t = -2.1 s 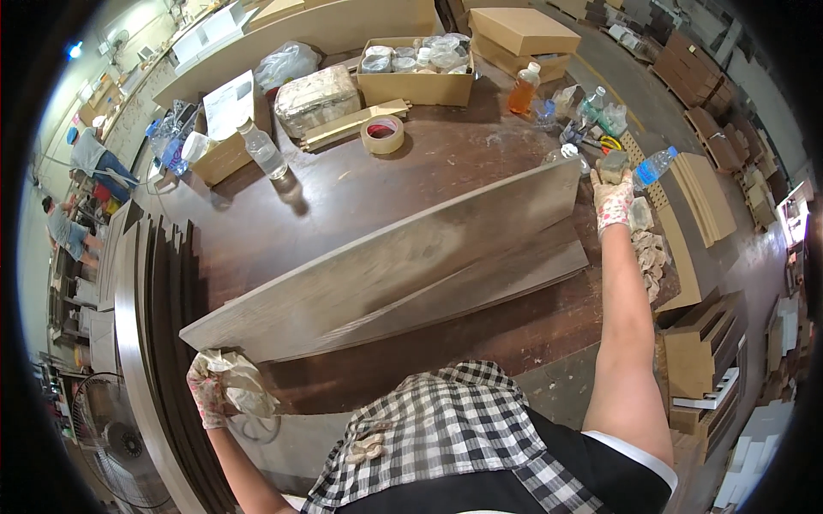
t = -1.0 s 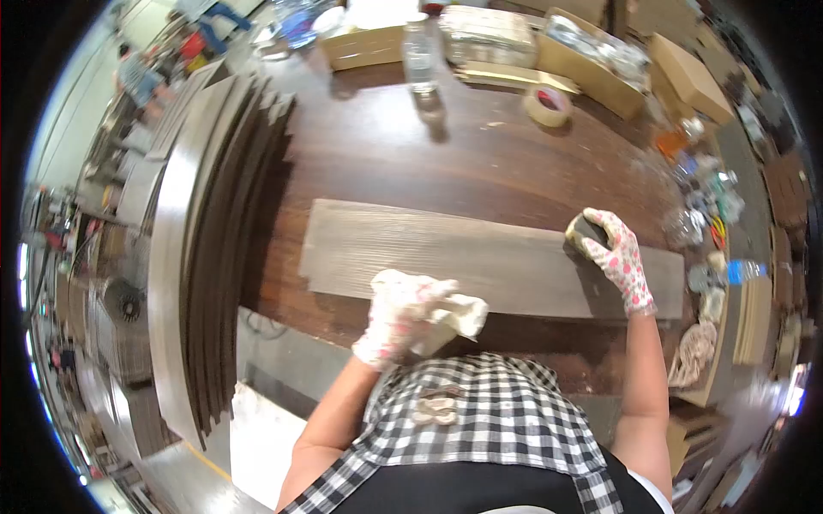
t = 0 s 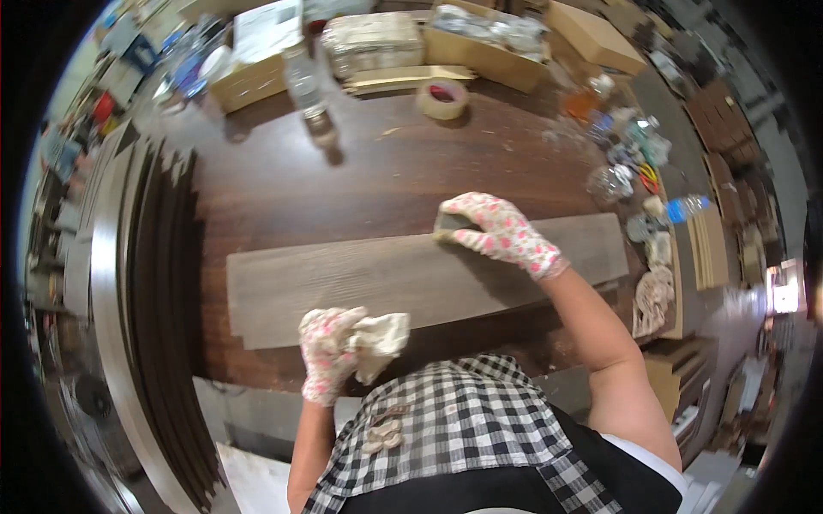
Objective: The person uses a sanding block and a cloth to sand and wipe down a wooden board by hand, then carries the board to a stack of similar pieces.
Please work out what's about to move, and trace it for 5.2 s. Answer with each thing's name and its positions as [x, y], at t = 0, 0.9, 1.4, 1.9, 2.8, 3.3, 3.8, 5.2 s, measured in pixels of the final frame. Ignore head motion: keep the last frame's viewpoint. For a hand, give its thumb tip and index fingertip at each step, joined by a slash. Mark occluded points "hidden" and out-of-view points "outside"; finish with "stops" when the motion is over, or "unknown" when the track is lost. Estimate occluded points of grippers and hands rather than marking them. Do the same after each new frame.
crumpled white cloth: [378, 341] [551, 267] [553, 235] [217, 265] [375, 168] [302, 56] [218, 118] [411, 296]
sanding block: [450, 225] [622, 223] [626, 225] [632, 220] [543, 222] [542, 234] [534, 227] [541, 224]
long gray-brown wooden board: [424, 278] [448, 260] [431, 273] [429, 266] [428, 283] [445, 304] [430, 298] [439, 297]
clear plastic bottle with white cap: [304, 80] [304, 80] [304, 80] [304, 80] [304, 80] [308, 92] [279, 95] [339, 92]
left hand: [366, 340]/[362, 313] [540, 263]/[558, 233] [540, 231]/[554, 202] [206, 259]/[197, 238] [368, 170]/[348, 132] [293, 59]/[288, 44] [214, 112]/[222, 107] [396, 318]/[386, 253]
right hand: [454, 236]/[451, 209] [631, 229]/[637, 223] [636, 230]/[640, 225] [638, 222]/[648, 216] [555, 226]/[565, 205] [552, 237]/[564, 216] [544, 231]/[558, 208] [553, 226]/[564, 203]

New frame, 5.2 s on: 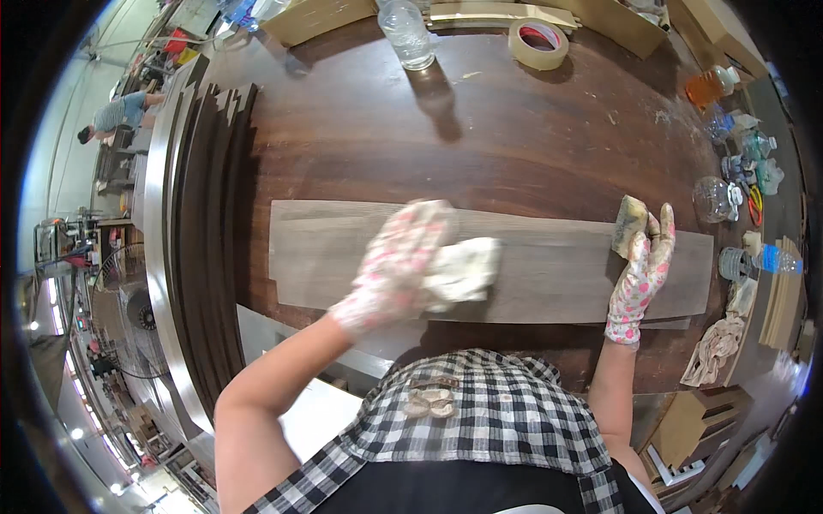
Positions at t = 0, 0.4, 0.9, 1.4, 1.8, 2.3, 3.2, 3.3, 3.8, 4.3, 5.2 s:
crumpled white cloth: [460, 270] [457, 262] [505, 252] [466, 229] [372, 259] [388, 282] [492, 255] [518, 244] [549, 252] [396, 242] [698, 297]
sanding block: [629, 226] [621, 222] [613, 219] [616, 216] [615, 215] [635, 217] [627, 217] [629, 218] [634, 219] [643, 214] [695, 362]
long gray-brown wooden board: [502, 266] [508, 266] [526, 267] [514, 259] [507, 254] [487, 256] [520, 267] [520, 269] [487, 256] [507, 251] [569, 246]
left hand: [440, 288]/[441, 217] [444, 285]/[440, 219] [488, 278]/[498, 209] [466, 249]/[466, 200] [355, 279]/[358, 251] [369, 286]/[374, 262] [465, 246]/[486, 224] [476, 243]/[505, 217] [515, 262]/[532, 230] [366, 249]/[380, 228] [690, 290]/[698, 278]
right hand: [641, 234]/[662, 208] [632, 230]/[657, 202] [622, 227]/[650, 198] [625, 223]/[651, 194] [625, 220]/[651, 191] [646, 225]/[670, 202] [640, 225]/[666, 206] [642, 225]/[668, 206] [648, 227]/[670, 208] [653, 220]/[678, 207] [700, 374]/[706, 362]

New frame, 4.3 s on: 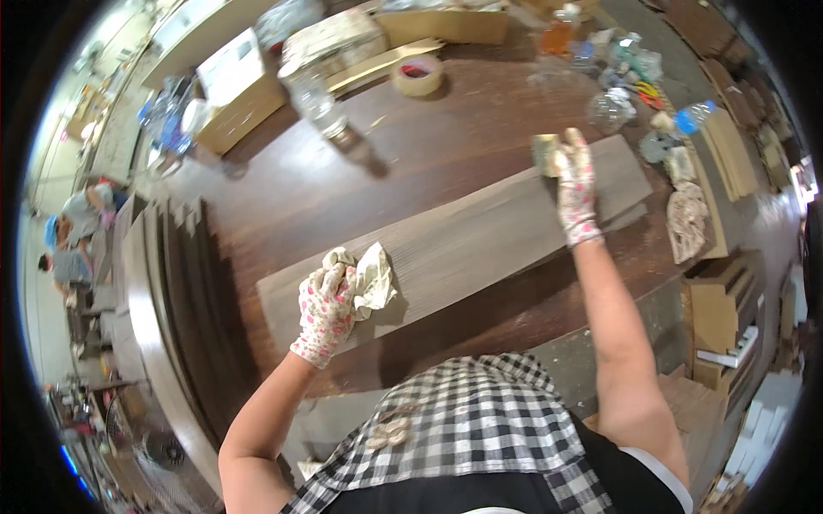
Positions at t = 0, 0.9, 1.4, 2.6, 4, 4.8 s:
crumpled white cloth: [370, 279] [636, 189] [411, 275] [345, 405] outside [248, 317]
sanding block: [548, 154] [672, 239] [619, 198] [531, 290] [362, 202] [463, 207]
long gray-brown wooden board: [463, 244] [506, 211] [484, 229] [423, 252] [166, 383] [166, 383]
left hand: [349, 297]/[353, 272] [626, 188]/[626, 175] [400, 298]/[395, 269] [322, 383]/[319, 373] outside [255, 306]/[251, 304]
right hand: [556, 152]/[572, 133] [683, 243]/[682, 233] [639, 204]/[637, 182] [556, 279]/[516, 255] [370, 199]/[356, 194] [485, 193]/[459, 184]

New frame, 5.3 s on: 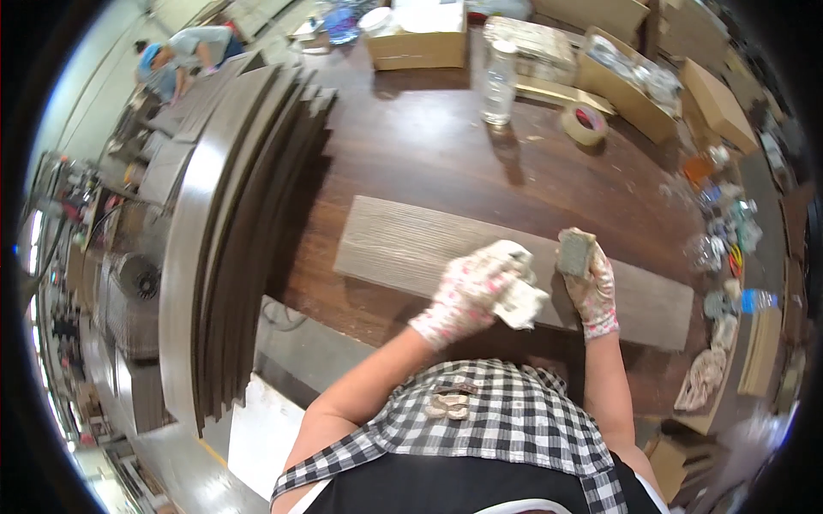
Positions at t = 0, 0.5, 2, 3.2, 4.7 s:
crumpled white cloth: [517, 293] [345, 206] [257, 267] [507, 349] [472, 314]
sanding block: [575, 253] [698, 294] [708, 333] [370, 200] [697, 297]
long gray-brown wooden board: [514, 263] [543, 281] [520, 283] [508, 282] [556, 293]
left hand: [490, 288]/[500, 258] [349, 206]/[340, 199] [272, 262]/[251, 246] [489, 342]/[506, 317] [466, 319]/[466, 301]
right hand: [598, 256]/[582, 232] [705, 297]/[711, 293] [716, 342]/[715, 328] [369, 208]/[369, 185] [690, 301]/[702, 290]

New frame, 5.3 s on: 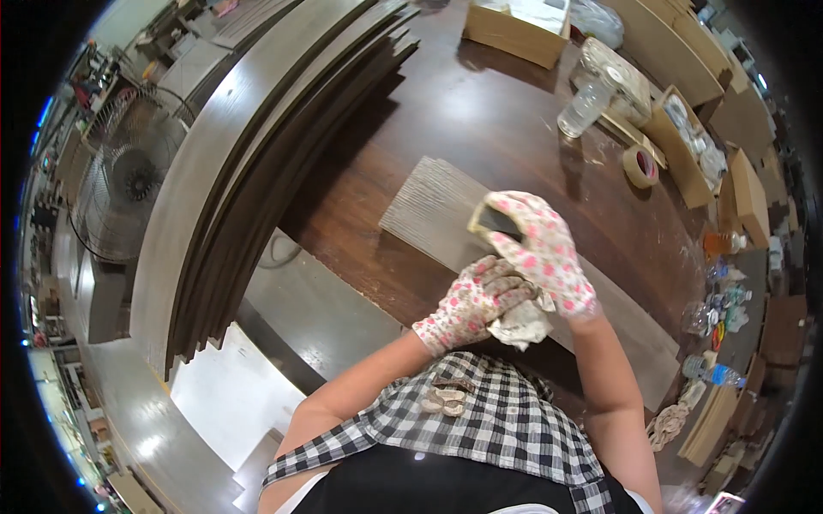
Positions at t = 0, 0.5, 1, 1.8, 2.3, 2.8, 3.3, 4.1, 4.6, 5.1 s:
crumpled white cloth: [521, 321] [534, 326] [542, 319] [393, 174] [420, 126] [480, 194] [642, 347] [598, 299] [543, 277] [400, 142]
sanding block: [495, 222] [404, 203] [425, 172] [549, 219] [558, 217] [679, 369] [672, 383] [588, 404] [617, 378] [557, 382]
long gray-brown wooden board: [540, 283] [531, 267] [521, 254] [530, 277] [520, 272] [565, 296] [570, 307] [564, 287] [548, 271] [532, 262]
left hand: [513, 321]/[529, 291] [515, 318]/[529, 304] [521, 309]/[533, 296] [372, 185]/[367, 177] [414, 142]/[411, 135] [449, 209]/[470, 181] [622, 341]/[646, 332] [567, 310]/[595, 289] [507, 275]/[534, 250] [397, 157]/[393, 142]
right hand: [496, 233]/[496, 201] [407, 208]/[399, 181] [426, 181]/[422, 153] [555, 223]/[571, 201] [563, 222]/[586, 202] [686, 369]/[689, 370] [675, 396]/[680, 391] [613, 413]/[606, 385] [624, 390]/[630, 365] [577, 391]/[561, 359]

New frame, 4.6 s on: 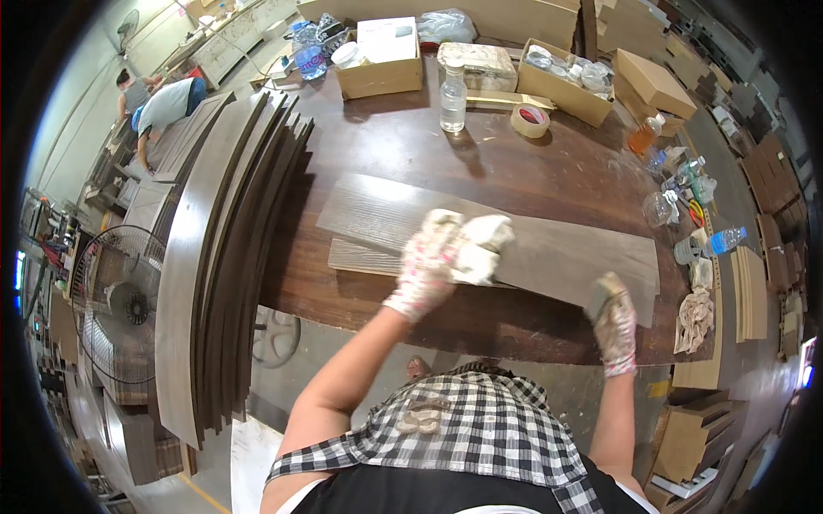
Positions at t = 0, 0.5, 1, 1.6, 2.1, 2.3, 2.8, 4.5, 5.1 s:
crumpled white cloth: [478, 247] [324, 202] [270, 295] [210, 482] [181, 432] [147, 438] [356, 254] [303, 203] [253, 258]
sanding block: [602, 296] [543, 327] [566, 330] [239, 276] [303, 239] [329, 287] [270, 480] [688, 242] [683, 270]
long gray-brown wooden board: [495, 247] [487, 252] [455, 271] [211, 281] [191, 274] [187, 252] stops
long gray-brown wooden board: [379, 260] [379, 260] [379, 260] [379, 260] [379, 260] [379, 260] [379, 260] [515, 273] [510, 277]
left hand: [449, 262]/[457, 229] [327, 214]/[320, 205] [280, 315]/[270, 303] [221, 480]/[202, 482] [185, 432]/[180, 427] [165, 442]/[147, 433] [347, 273]/[339, 226] [309, 184]/[299, 178] [259, 267]/[253, 247]
right hand: [613, 301]/[608, 278] [563, 324]/[537, 307] [589, 326]/[557, 299] [236, 257]/[230, 261] [300, 227]/[292, 226] [329, 270]/[315, 279] [313, 487]/[271, 490] [704, 243]/[694, 234] [689, 267]/[690, 260]

